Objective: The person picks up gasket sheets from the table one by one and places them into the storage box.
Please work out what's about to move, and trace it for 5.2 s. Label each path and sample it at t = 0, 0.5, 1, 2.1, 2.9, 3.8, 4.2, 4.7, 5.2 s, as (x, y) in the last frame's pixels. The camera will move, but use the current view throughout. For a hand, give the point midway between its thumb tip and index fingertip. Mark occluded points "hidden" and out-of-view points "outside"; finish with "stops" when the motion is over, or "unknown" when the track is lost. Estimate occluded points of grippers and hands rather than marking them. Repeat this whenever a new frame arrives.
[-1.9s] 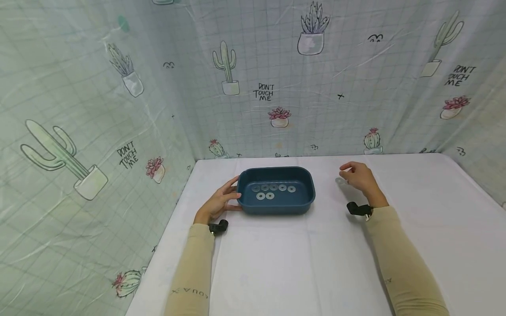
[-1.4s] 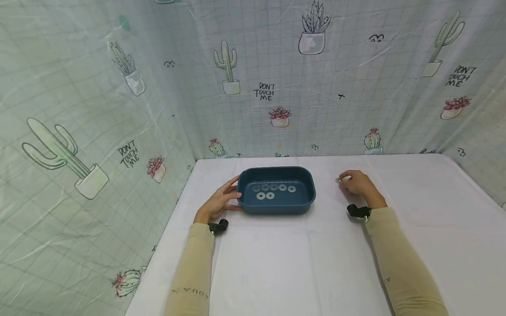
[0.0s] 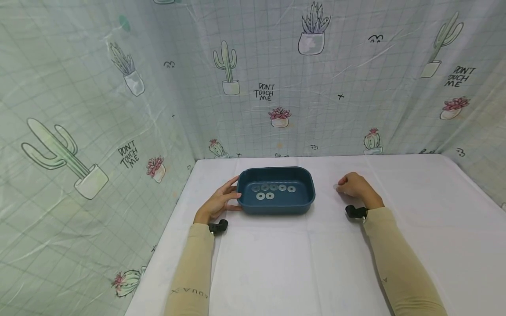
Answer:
small silver metal washer: (335, 186) (335, 186) (333, 182) (315, 164) (297, 171) (283, 178) (281, 184) (280, 192) (282, 196)
right hand: (339, 188) (337, 187) (332, 181) (316, 164) (296, 169) (281, 177) (279, 182) (278, 190) (281, 193)

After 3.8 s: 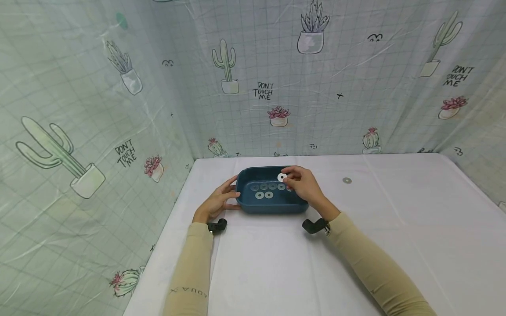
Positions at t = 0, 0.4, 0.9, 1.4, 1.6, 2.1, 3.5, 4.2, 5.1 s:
small silver metal washer: (282, 177) (280, 183) (279, 191) (281, 196) stops
right hand: (280, 177) (278, 182) (277, 189) (280, 193) (281, 193) (278, 186) (341, 170) (347, 180) (348, 183)

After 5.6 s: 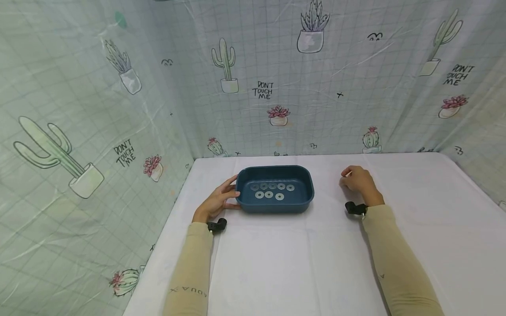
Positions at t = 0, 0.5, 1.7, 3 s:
small silver metal washer: (344, 179) (333, 169) (297, 172) (290, 191)
right hand: (342, 180) (332, 168) (296, 172) (287, 190)

